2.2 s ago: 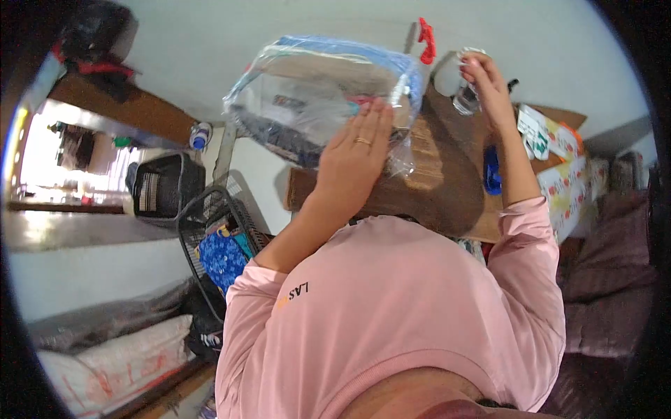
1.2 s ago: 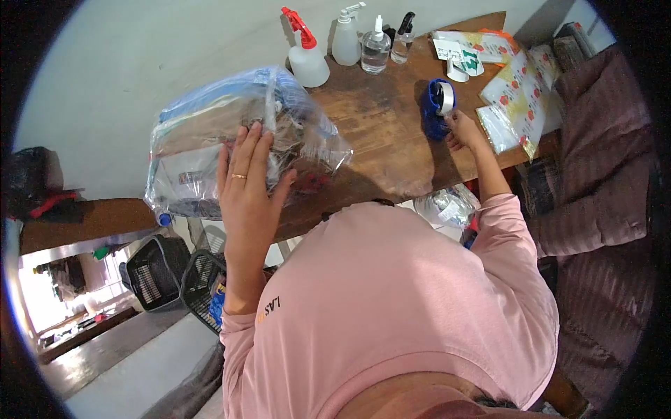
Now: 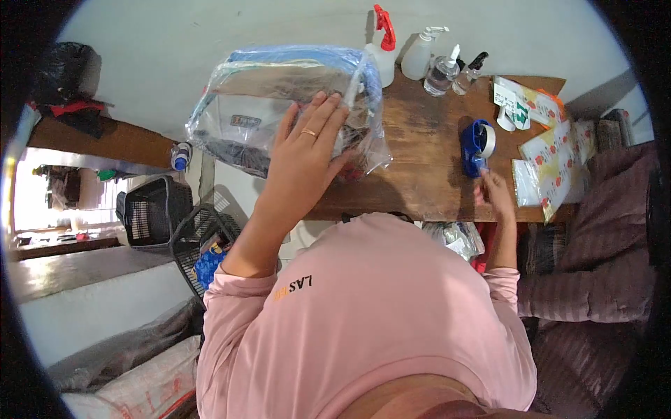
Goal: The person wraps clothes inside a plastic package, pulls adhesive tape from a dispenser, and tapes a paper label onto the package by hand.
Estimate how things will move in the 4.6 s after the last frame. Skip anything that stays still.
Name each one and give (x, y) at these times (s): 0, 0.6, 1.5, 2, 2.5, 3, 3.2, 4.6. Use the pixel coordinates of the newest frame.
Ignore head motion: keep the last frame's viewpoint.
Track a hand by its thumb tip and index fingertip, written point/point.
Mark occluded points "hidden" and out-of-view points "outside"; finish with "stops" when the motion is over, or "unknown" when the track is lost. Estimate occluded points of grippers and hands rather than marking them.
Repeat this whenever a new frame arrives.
left hand: (344, 152)/(346, 111) (344, 154)/(342, 113) (355, 167)/(340, 108) (464, 175)/(463, 161) (469, 173)/(467, 164) (471, 173)/(463, 166) (472, 183)/(462, 179) (254, 111)/(239, 115)
right hand: (483, 171)/(478, 180) (347, 84)/(379, 99) (438, 132)/(443, 140) (480, 160)/(475, 165) (481, 181)/(477, 188) (465, 212)/(460, 218) (467, 210)/(462, 214) (389, 167)/(402, 177)

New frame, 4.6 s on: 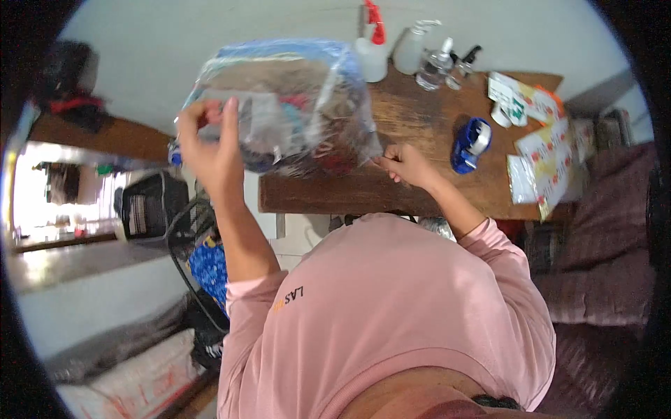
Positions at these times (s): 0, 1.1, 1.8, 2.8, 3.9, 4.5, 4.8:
plastic-wrapped bundle of clothes: (283, 107) (283, 107) (283, 107) (291, 102) (293, 108) (299, 110) (299, 110)
left hand: (233, 104)/(219, 107) (462, 168)/(458, 160) (475, 157)/(463, 155) (207, 163)/(227, 170) (259, 113)/(248, 83) (379, 92)/(356, 49) (486, 109)/(478, 82)
right hand: (375, 160)/(389, 170) (463, 198)/(457, 204) (476, 181)/(477, 191) (210, 133)/(216, 99) (486, 60)/(483, 52) (493, 101)/(498, 104) (522, 98)/(513, 95)

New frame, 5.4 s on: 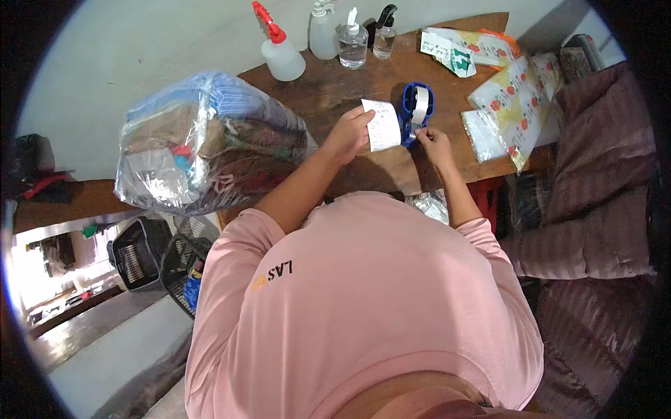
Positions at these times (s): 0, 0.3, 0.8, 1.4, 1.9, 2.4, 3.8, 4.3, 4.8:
white printed receipt: (382, 125) (376, 126) (375, 130) (387, 146) (393, 161) (400, 167) (388, 134) (385, 123) (385, 125)
left hand: (374, 111)/(383, 109) (372, 118)/(380, 109) (370, 116)/(379, 115) (386, 133)/(395, 132) (394, 143)/(404, 145) (399, 155)/(408, 157) (385, 133)/(393, 132) (381, 120)/(390, 117) (377, 120)/(390, 113)
right hand: (417, 132)/(419, 135) (427, 127)/(432, 129) (427, 152)/(424, 157) (432, 147)/(432, 147) (409, 146)/(423, 116) (411, 148)/(435, 120) (427, 161)/(426, 169) (431, 154)/(423, 160) (405, 156)/(402, 164)

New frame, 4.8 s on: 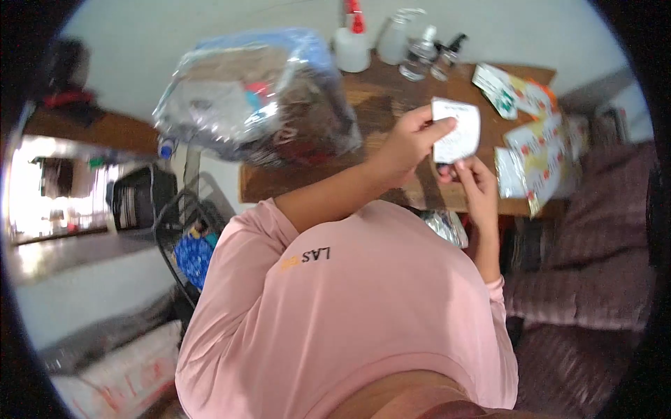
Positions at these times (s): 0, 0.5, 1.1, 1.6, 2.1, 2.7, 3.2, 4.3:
white printed receipt: (456, 130) (244, 122) (196, 123) (198, 119) (192, 114) stops
handwritten paper note: (488, 80) (488, 80) (488, 80) (488, 80) (488, 80) (480, 84) (465, 82) (415, 87)
green and white calendar sheet: (505, 100) (505, 100) (505, 100) (505, 100) (505, 100) (505, 100) (505, 100) (435, 94)
left hand: (454, 123)/(462, 122) (199, 154)/(206, 151) (198, 161)/(205, 159) (211, 156)/(209, 158) (145, 197)/(143, 188) (320, 100)/(299, 79) (452, 82)/(446, 74) (422, 79)/(430, 81)
right hand: (458, 163)/(452, 170) (306, 74)/(344, 65) (189, 95)/(198, 69) (197, 79)/(210, 47) (508, 65)/(510, 71) (484, 85)/(499, 90) (476, 92)/(476, 89) (452, 116)/(444, 98)

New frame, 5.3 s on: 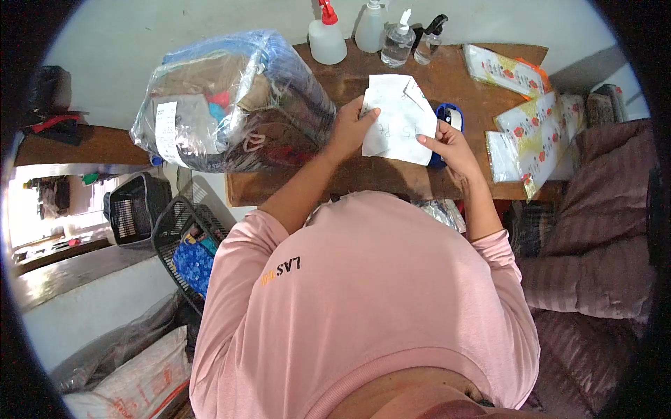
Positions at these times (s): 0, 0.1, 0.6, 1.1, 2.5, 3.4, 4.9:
green and white calendar sheet: (398, 118) (399, 119) (401, 139) (409, 146) (403, 132) (396, 115) (406, 143)
left hand: (378, 113)/(378, 105) (378, 113)/(379, 104) (379, 122)/(384, 112) (373, 122)/(380, 123) (385, 120)/(394, 125) (383, 128)/(383, 112) (390, 137)/(397, 126)
right hand: (421, 136)/(422, 135) (422, 139)/(423, 136) (435, 142)/(426, 137) (442, 136)/(439, 118) (424, 116)/(426, 112) (424, 130)/(433, 111) (414, 122)/(414, 107)

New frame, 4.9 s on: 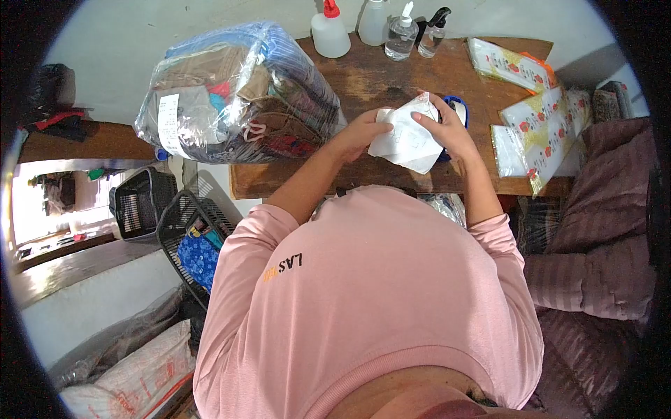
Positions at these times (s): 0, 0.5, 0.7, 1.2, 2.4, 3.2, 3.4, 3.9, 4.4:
green and white calendar sheet: (409, 134) (404, 119) (406, 115) (412, 119) (408, 140) (410, 139) (415, 139) (429, 108) (395, 156)
left hand: (393, 128)/(400, 118) (388, 121)/(396, 110) (388, 120)/(396, 109) (396, 123)/(402, 114) (395, 114)/(400, 122) (401, 117)/(403, 121) (388, 105)/(405, 125) (380, 101)/(388, 112) (401, 128)/(403, 134)
right hand: (417, 113)/(417, 98) (433, 126)/(431, 112) (435, 124)/(433, 115) (446, 118)/(443, 117) (426, 138)/(428, 138) (433, 133)/(431, 133) (434, 130)/(434, 128) (445, 117)/(448, 111) (424, 115)/(434, 95)

